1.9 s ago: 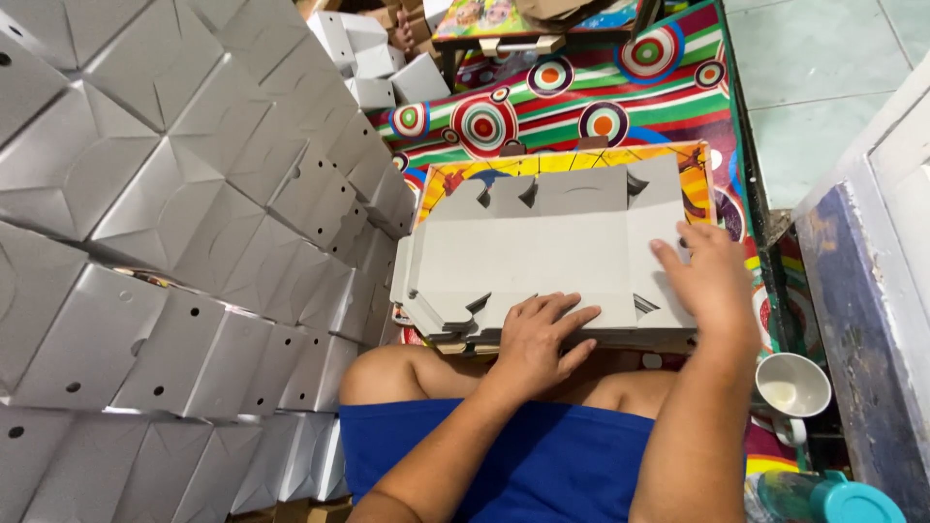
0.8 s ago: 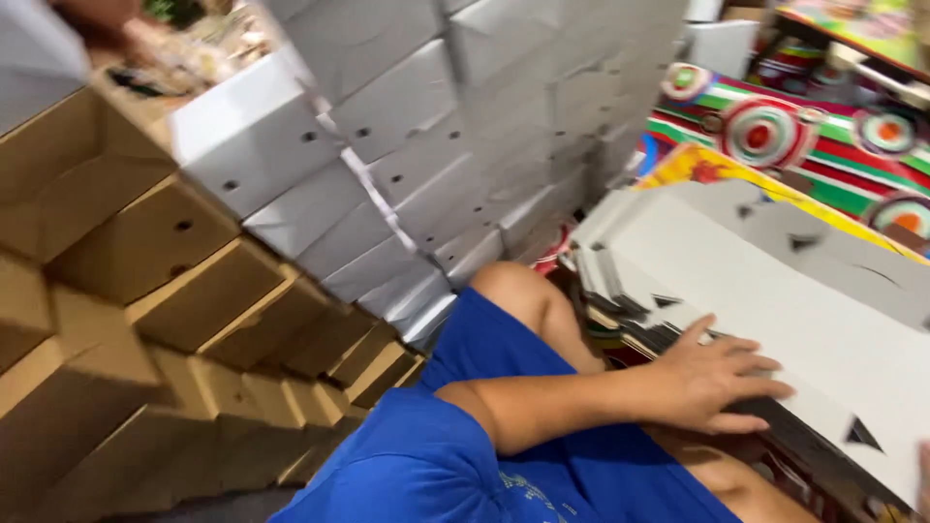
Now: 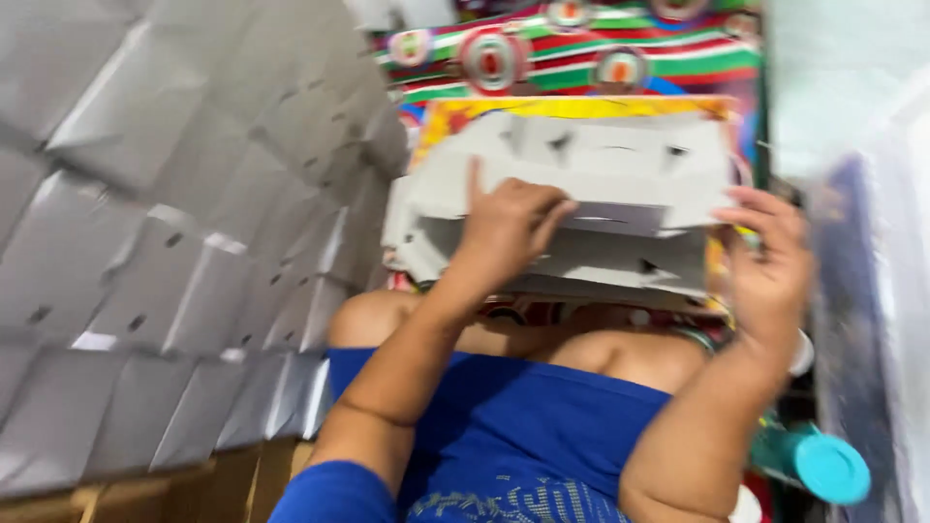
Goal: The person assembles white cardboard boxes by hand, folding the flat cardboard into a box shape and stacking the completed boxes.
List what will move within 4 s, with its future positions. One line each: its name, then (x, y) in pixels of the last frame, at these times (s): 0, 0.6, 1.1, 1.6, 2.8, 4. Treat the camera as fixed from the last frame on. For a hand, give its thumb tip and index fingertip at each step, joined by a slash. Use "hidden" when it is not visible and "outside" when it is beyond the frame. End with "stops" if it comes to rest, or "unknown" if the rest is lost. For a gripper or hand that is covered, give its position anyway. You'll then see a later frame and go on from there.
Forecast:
white cardboard box blank: (574, 189) (586, 194) (581, 193) (578, 188) (585, 184) (586, 166)
left hand: (576, 212)/(567, 208) (585, 247)/(579, 244) (589, 252)/(588, 248) (587, 246)/(588, 241) (606, 253)/(611, 242) (645, 245)/(638, 228)
right hand: (731, 228)/(723, 219) (710, 223)/(705, 227) (705, 205)/(728, 185) (717, 198)/(736, 172) (724, 189)/(732, 171) (740, 163)/(742, 158)

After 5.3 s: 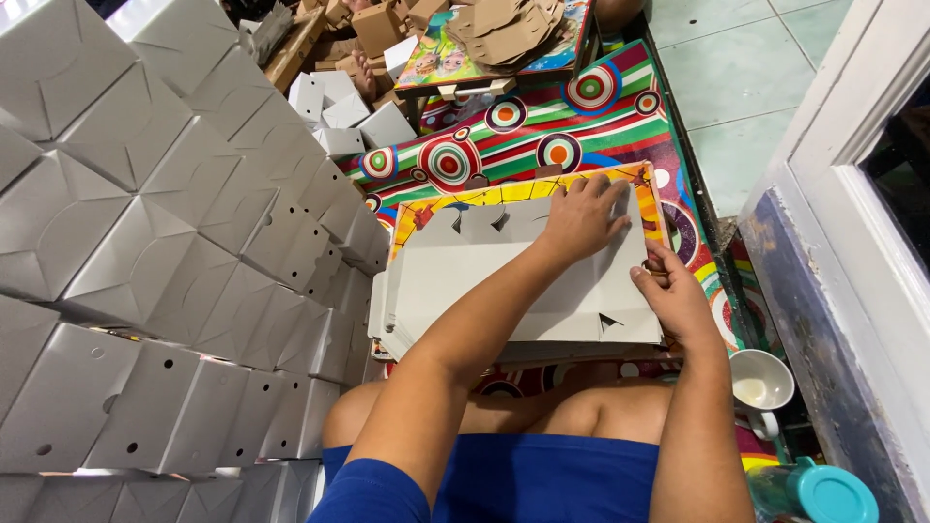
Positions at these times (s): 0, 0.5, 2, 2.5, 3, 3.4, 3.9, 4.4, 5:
white cardboard box blank: (516, 273) (515, 272) hidden hidden (509, 298) (534, 295) (516, 304) (503, 307) (526, 299)

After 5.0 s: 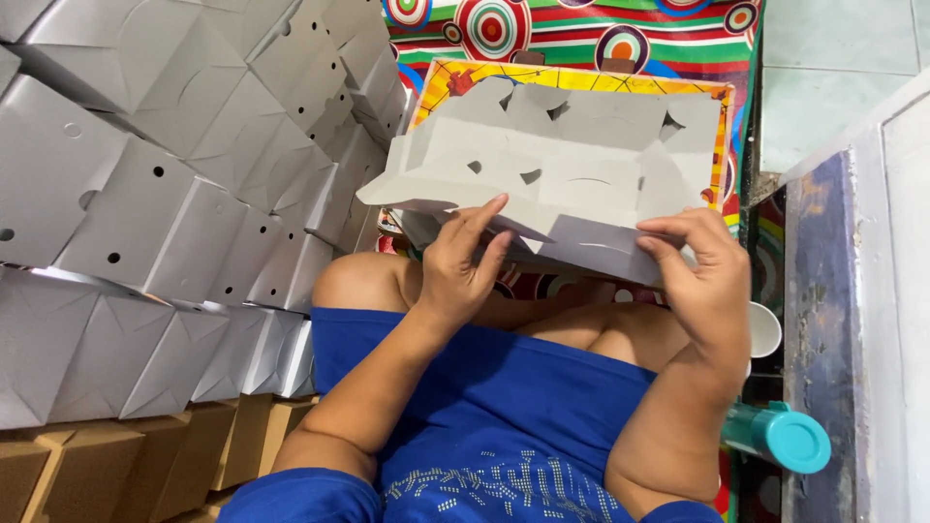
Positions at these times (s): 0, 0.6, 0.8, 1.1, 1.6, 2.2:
white cardboard box blank: (559, 196) (584, 184) (585, 179) (571, 182) (555, 189) (600, 174)
stack of folded white boxes: (323, 73) (323, 73) (323, 73) (323, 73) (323, 73) (310, 42)
left hand: (507, 234)/(498, 196) (563, 237)/(566, 196) (573, 243)/(579, 202) (578, 239)/(580, 202) (557, 262)/(562, 224) (353, 92)/(367, 3)
right hand: (640, 233)/(641, 224) (611, 236)/(612, 228) (610, 238)/(612, 230) (606, 242)/(609, 233) (612, 238)/(613, 228) (635, 221)/(638, 214)

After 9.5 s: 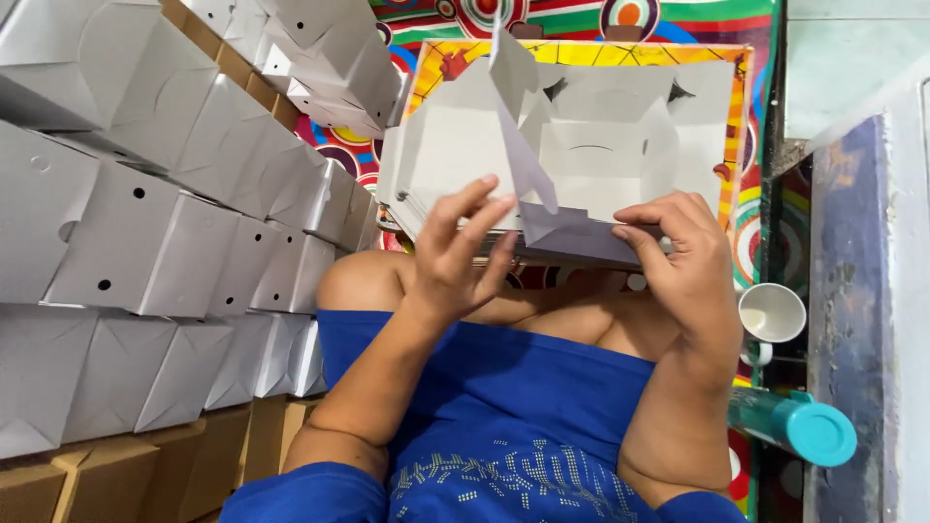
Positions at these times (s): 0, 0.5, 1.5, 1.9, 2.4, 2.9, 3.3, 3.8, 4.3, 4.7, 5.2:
white cardboard box blank: (581, 174) (581, 173) (608, 187) (616, 161) (627, 152) (643, 171) (655, 145) (644, 152) (623, 112) (550, 147) (551, 209)
left hand: (511, 233)/(513, 197) (560, 225)/(550, 216) (548, 283)/(559, 252) (555, 280)/(564, 259) (526, 243)/(506, 202) (545, 246)/(555, 173) (536, 233)/(551, 141) (606, 198)/(567, 155) (614, 278)/(563, 129) (559, 178)/(522, 147) (534, 226)/(523, 185)
right hand: (613, 223)/(619, 215) (606, 223)/(610, 219) (683, 199)/(729, 134) (680, 163)/(713, 119) (695, 165)/(739, 132) (696, 173)/(745, 130) (714, 165)/(757, 131) (703, 155)/(722, 121) (578, 201)/(728, 168) (524, 270)/(537, 223) (688, 176)/(690, 151)

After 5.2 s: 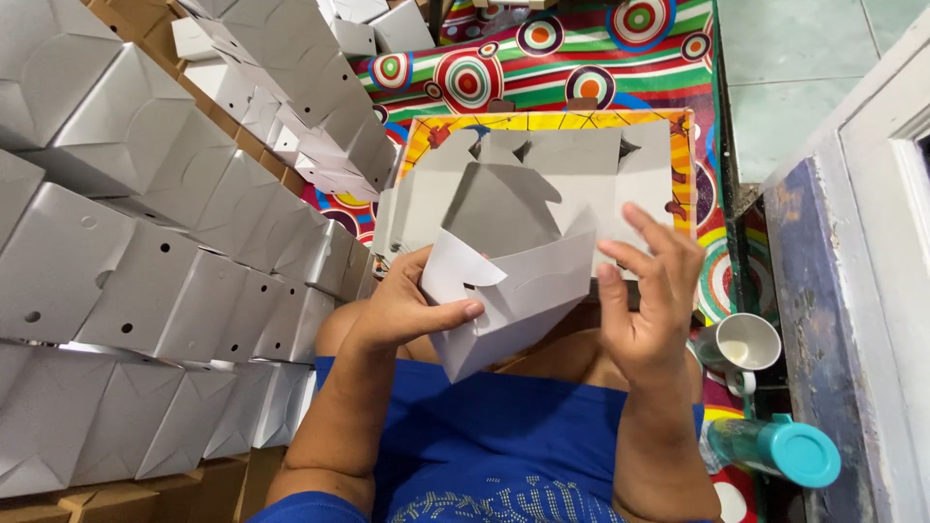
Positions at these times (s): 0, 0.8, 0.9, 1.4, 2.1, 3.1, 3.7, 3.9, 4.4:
white cardboard box blank: (501, 291) (507, 329) (496, 347) (483, 357) (461, 372) stops
left hand: (487, 307)/(477, 270) (471, 314)/(478, 273) (493, 329)/(494, 303) (476, 330)/(483, 294) (451, 330)/(461, 313) (466, 340)/(475, 328) (456, 334)/(470, 311) (444, 344)/(472, 302) (447, 325)/(467, 287)
right hand: (602, 264)/(602, 243) (544, 283)/(546, 254) (530, 286)/(531, 256) (515, 302)/(509, 274) (479, 325)/(480, 300) (473, 345)/(463, 312) (468, 355)/(446, 318) (477, 354)/(454, 313) (487, 402)/(449, 322)

